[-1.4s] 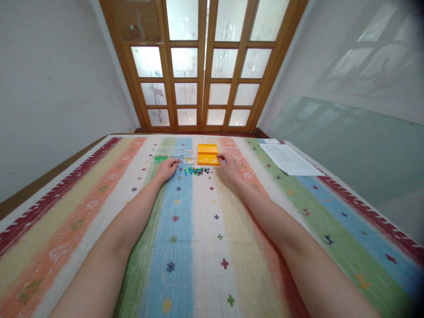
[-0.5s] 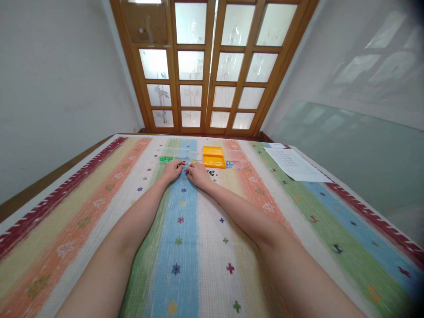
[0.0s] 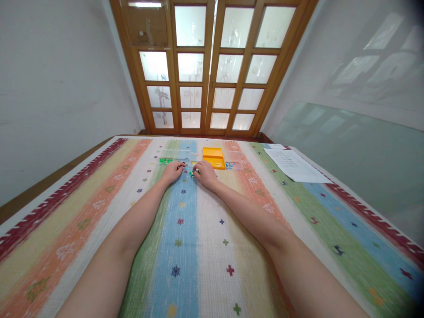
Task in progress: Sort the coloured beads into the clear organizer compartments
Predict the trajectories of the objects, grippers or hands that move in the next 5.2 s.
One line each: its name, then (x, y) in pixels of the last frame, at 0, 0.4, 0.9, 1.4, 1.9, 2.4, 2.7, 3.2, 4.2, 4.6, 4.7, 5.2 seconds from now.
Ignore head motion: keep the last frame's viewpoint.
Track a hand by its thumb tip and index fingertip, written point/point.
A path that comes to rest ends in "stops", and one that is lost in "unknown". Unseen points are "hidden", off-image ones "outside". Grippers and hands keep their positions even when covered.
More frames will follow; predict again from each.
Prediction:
small light-coloured bead: (194, 170) (232, 160) (237, 161) hidden hidden hidden hidden hidden hidden hidden hidden hidden
right hand: (195, 171)/(194, 172) (234, 161)/(231, 160) (239, 161)/(237, 161) (193, 185)/(188, 177) (190, 188)/(184, 181) (200, 174)/(194, 169) (214, 162)/(210, 159) (214, 164)/(211, 162) (193, 175)/(189, 174) (197, 171)/(192, 167) (201, 166)/(196, 162) (215, 159)/(211, 157)

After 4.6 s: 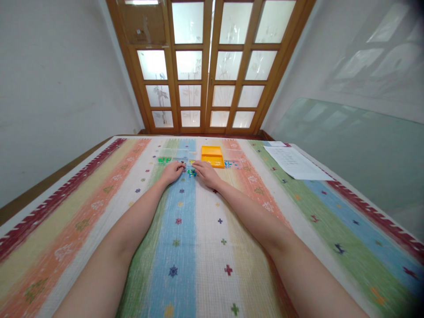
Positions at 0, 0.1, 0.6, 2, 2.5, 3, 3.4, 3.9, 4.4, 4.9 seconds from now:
small pale bead: hidden hidden hidden hidden hidden hidden hidden (200, 170) (216, 159) (218, 158)
left hand: (183, 169)/(186, 169) (183, 169)/(186, 169) (185, 170)/(187, 171) (185, 172)/(187, 173) (191, 174)/(191, 175) (187, 171)/(188, 171) stops
right hand: (195, 170)/(190, 167) (199, 166)/(195, 161) (213, 158)/(209, 155) (202, 167)/(200, 167) (201, 168)/(199, 168) (196, 177)/(194, 176) (195, 178)/(194, 179) (200, 169)/(199, 170) (217, 159)/(215, 160) (220, 160)/(217, 159)

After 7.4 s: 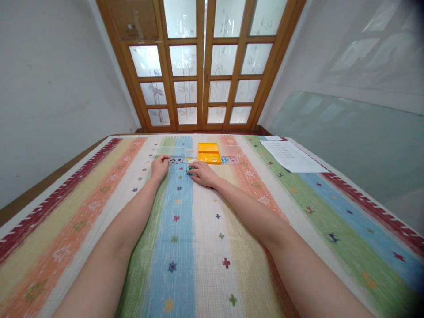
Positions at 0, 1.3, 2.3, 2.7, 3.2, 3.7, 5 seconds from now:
small yellow bead: hidden (192, 169) (212, 155) hidden hidden hidden hidden
small blue bead: hidden hidden hidden hidden (207, 166) (207, 166) (225, 153)
left hand: (166, 161)/(170, 159) (171, 163)/(175, 161) (172, 164)/(177, 163) (172, 164)/(177, 163) (173, 164)/(177, 163) (173, 164)/(177, 163) (184, 169)/(188, 169)
right hand: (191, 177)/(187, 174) (194, 174)/(192, 174) (214, 157)/(212, 157) (210, 160)/(207, 160) (210, 168)/(207, 169) (209, 168)/(208, 169) (226, 154)/(224, 154)

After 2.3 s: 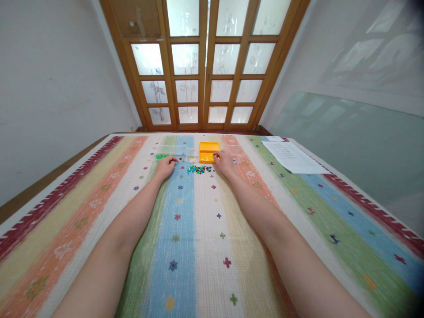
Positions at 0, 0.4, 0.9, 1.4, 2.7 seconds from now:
small blue bead: hidden hidden (208, 165) (209, 165) (227, 153)
left hand: (174, 163)/(178, 162) (174, 163)/(178, 162) (174, 163)/(179, 162) (174, 163)/(179, 162) (186, 168)/(189, 168)
right hand: (216, 157)/(214, 156) (212, 160)/(209, 160) (211, 168)/(209, 168) (211, 168)/(209, 168) (228, 153)/(226, 153)

